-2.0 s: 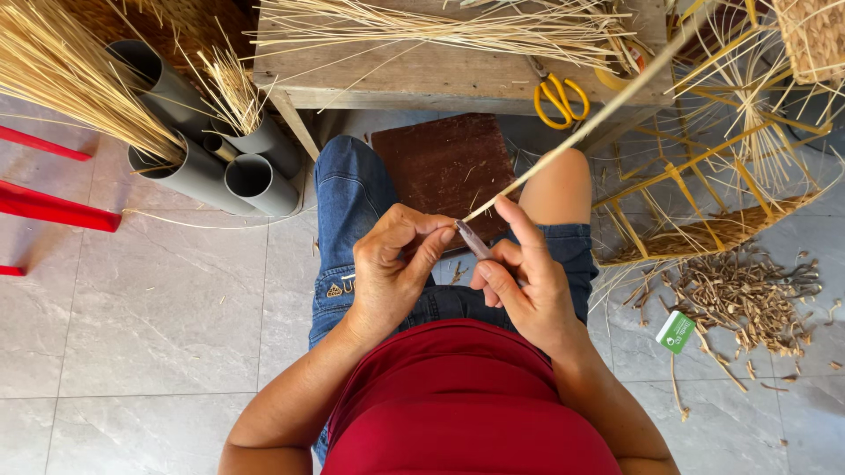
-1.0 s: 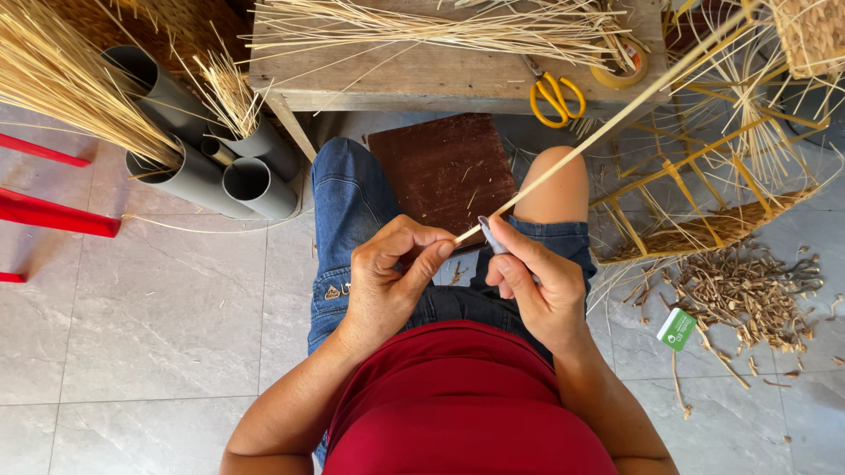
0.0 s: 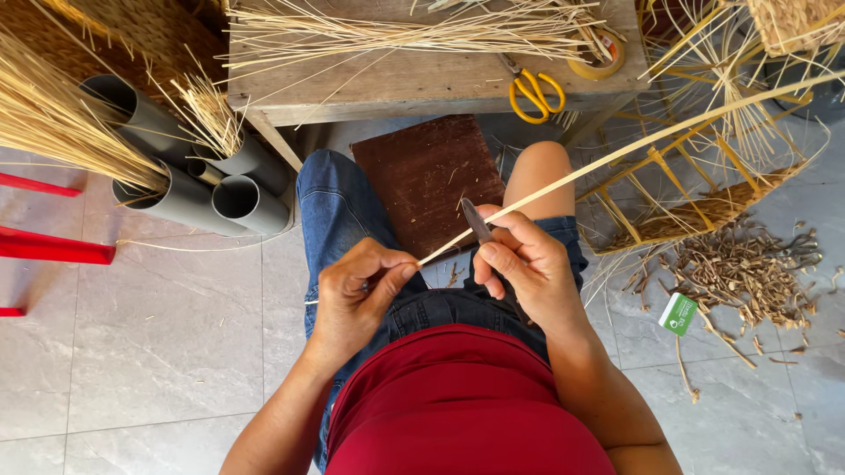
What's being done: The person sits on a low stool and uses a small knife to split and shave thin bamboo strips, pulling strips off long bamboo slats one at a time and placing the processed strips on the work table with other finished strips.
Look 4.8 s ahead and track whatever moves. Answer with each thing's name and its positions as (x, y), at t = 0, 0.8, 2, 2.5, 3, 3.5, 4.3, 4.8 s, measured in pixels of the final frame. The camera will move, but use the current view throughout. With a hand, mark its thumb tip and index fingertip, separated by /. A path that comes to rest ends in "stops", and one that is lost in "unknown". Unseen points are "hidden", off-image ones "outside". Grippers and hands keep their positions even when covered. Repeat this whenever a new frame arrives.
long thin bamboo strip: (581, 172) (552, 196) (501, 187) (460, 224) (433, 213) (503, 222) (416, 237) (492, 217)
small black-handled knife: (495, 259) (537, 241) (481, 251) (481, 247) (658, 230) (500, 255) (673, 232) (484, 260)
left hand: (409, 268)/(411, 266) (352, 280)/(353, 277) (434, 239)/(440, 227) (432, 252)/(436, 237) (388, 250)/(398, 247) (432, 266)/(441, 262) (376, 263)/(384, 262) (418, 262)/(427, 261)
right hand: (486, 246)/(476, 209) (530, 226)/(520, 202) (478, 257)/(523, 190) (477, 253)/(473, 214) (662, 198)/(699, 160) (496, 252)/(488, 217) (691, 195)/(696, 161) (479, 252)/(464, 217)

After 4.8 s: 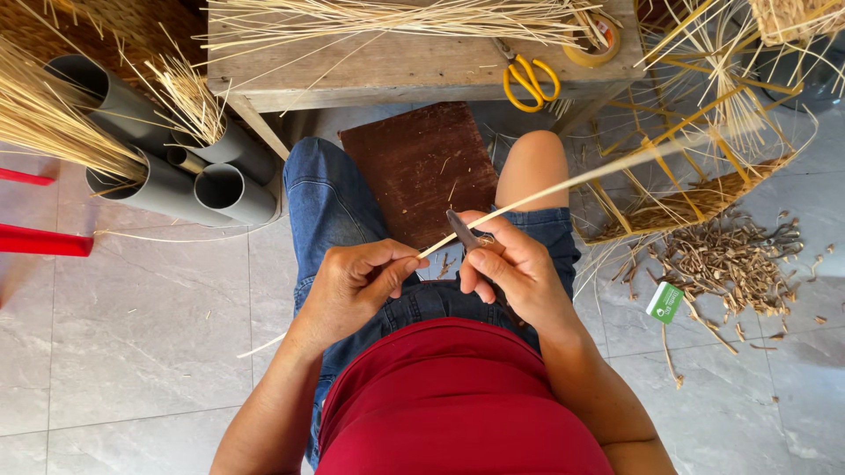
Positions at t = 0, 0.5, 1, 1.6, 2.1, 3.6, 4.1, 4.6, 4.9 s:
long thin bamboo strip: (491, 215) (470, 235) (431, 255) (454, 227) (419, 254) (245, 319) (278, 313) (310, 322) (405, 238)
small black-handled knife: (482, 260) (519, 254) (625, 234) (463, 263) (537, 245) hidden (381, 241) (369, 311) (434, 267)
left hand: (413, 263)/(422, 261) (407, 271)/(416, 270) (384, 277)/(394, 275) (393, 268)/(403, 267) (376, 280)/(383, 278) (270, 327)/(286, 320) (282, 366)/(288, 341) (272, 364)/(279, 352) (326, 300)/(331, 297)
right hand: (477, 252)/(460, 214) (514, 239)/(497, 208) (639, 207)/(634, 176) (461, 256)/(449, 218) (538, 221)/(528, 192) unknown

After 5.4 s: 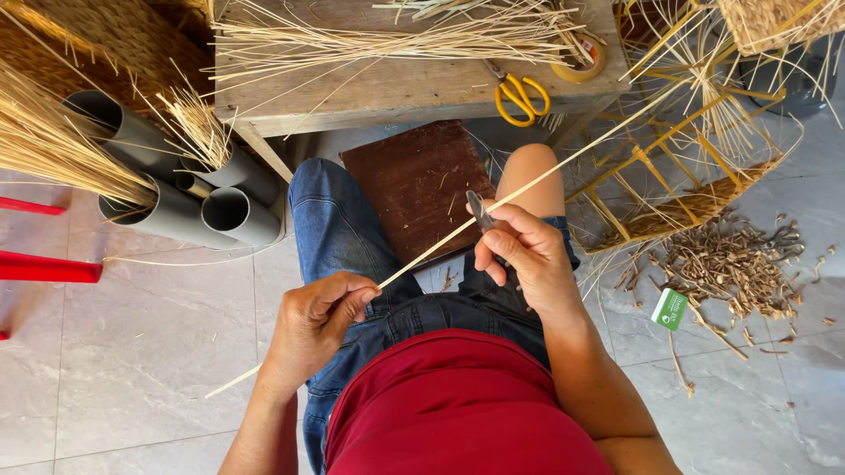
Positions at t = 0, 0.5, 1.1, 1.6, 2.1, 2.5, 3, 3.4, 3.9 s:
long thin bamboo strip: (456, 232) (439, 244) (458, 231) (436, 243) (433, 269) (417, 266) (445, 276) (425, 286) (403, 269)
small black-handled knife: (496, 244) (502, 243) (472, 255) (462, 254) (573, 236) (637, 251) (536, 253) (616, 238) (664, 242)
left hand: (371, 296)/(375, 293) (362, 302)/(365, 298) (406, 291)/(412, 270) (417, 271)/(426, 261) (409, 287)/(420, 283) (400, 287)/(409, 285) (419, 298)/(427, 296) (405, 301)/(415, 299) (391, 282)/(398, 273)
right hand: (491, 235)/(477, 208) (496, 231)/(483, 203) (470, 250)/(457, 219) (456, 258)/(457, 218) (576, 211)/(584, 186) (645, 218)/(649, 190) (530, 245)/(520, 219) (626, 214)/(624, 187) (671, 219)/(705, 174)

